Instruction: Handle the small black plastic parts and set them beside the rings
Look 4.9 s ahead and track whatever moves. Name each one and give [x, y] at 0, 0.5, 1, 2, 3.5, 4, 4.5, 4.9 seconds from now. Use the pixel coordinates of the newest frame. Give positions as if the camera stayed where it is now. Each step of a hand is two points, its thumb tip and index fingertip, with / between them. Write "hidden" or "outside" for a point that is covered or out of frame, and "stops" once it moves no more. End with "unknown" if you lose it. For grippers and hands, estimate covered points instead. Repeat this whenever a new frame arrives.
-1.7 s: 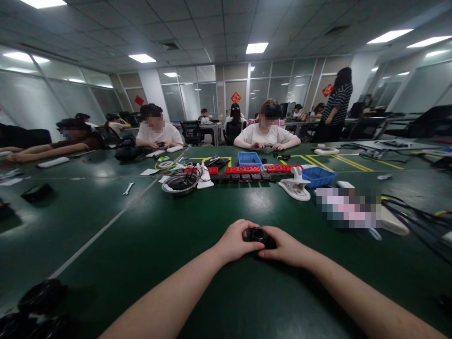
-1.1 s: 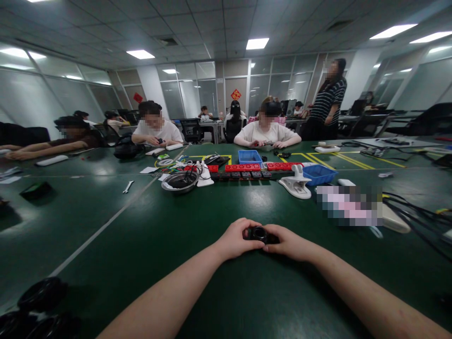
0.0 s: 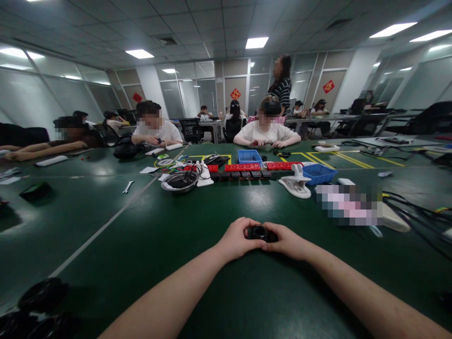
right hand: [263, 248]/[261, 239] [257, 250]/[256, 231] [264, 249]/[255, 238] [263, 249]/[257, 239] [264, 248]/[256, 237] [263, 248]/[257, 236] [262, 247]/[265, 237] [258, 241]/[263, 235]

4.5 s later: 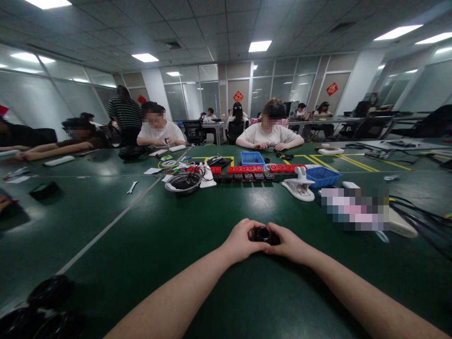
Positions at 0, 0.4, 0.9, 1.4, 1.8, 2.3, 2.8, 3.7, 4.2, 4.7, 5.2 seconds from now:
left hand: [270, 249]/[265, 229] [268, 242]/[259, 226] [268, 250]/[267, 230] [268, 250]/[266, 231] [270, 251]/[265, 231] [268, 244]/[261, 227] [268, 249]/[265, 230] [267, 250]/[265, 230] [267, 249]/[265, 230] [267, 239]/[258, 224] [267, 248]/[266, 229]
right hand: [265, 250]/[268, 240] [261, 243]/[267, 238] [267, 253]/[261, 241] [267, 252]/[262, 242] [267, 252]/[262, 240] [259, 248]/[265, 237] [266, 252]/[260, 240] [267, 251]/[259, 240] [266, 251]/[258, 239] [261, 241]/[266, 238] [268, 254]/[259, 239]

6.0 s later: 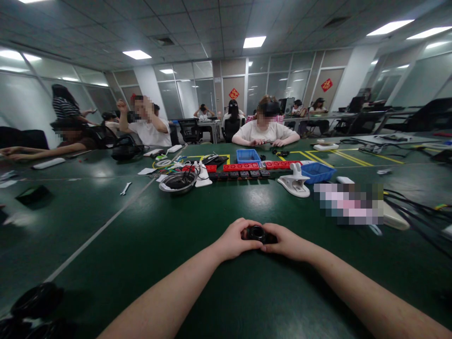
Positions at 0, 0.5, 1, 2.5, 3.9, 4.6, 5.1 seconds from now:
right hand: [262, 250]/[255, 238] [258, 245]/[263, 237] [262, 249]/[255, 234] [260, 244]/[254, 232] [262, 246]/[254, 235] [261, 247]/[260, 237] [253, 244]/[254, 228]

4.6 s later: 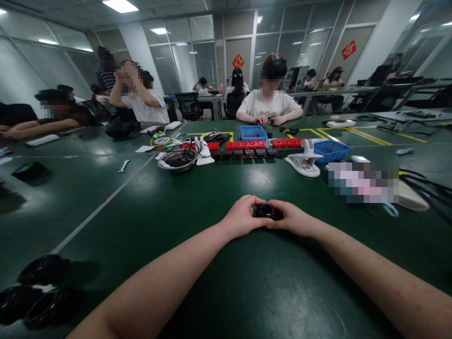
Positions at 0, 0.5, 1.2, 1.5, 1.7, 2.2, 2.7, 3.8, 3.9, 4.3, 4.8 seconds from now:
right hand: [267, 226]/[266, 216] [258, 223]/[260, 207] [265, 224]/[259, 214] [264, 223]/[260, 214] [264, 223]/[260, 213] [263, 218]/[268, 213] [267, 227]/[259, 214] [262, 220]/[268, 214] [263, 218]/[267, 213] [268, 228]/[259, 215] [267, 228]/[260, 215]

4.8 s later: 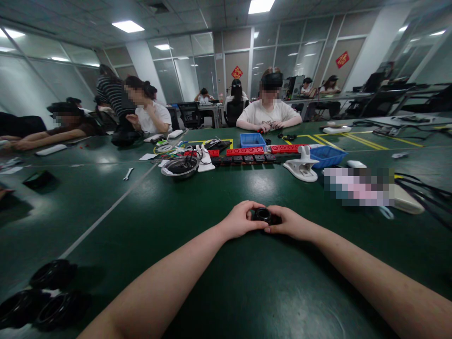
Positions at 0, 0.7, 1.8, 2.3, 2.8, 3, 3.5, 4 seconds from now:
right hand: [266, 231]/[259, 219] [260, 226]/[267, 220] [265, 228]/[261, 220] [265, 227]/[263, 220] [260, 222]/[265, 216] [261, 228]/[258, 213] [265, 228]/[260, 220] [265, 229]/[261, 218]

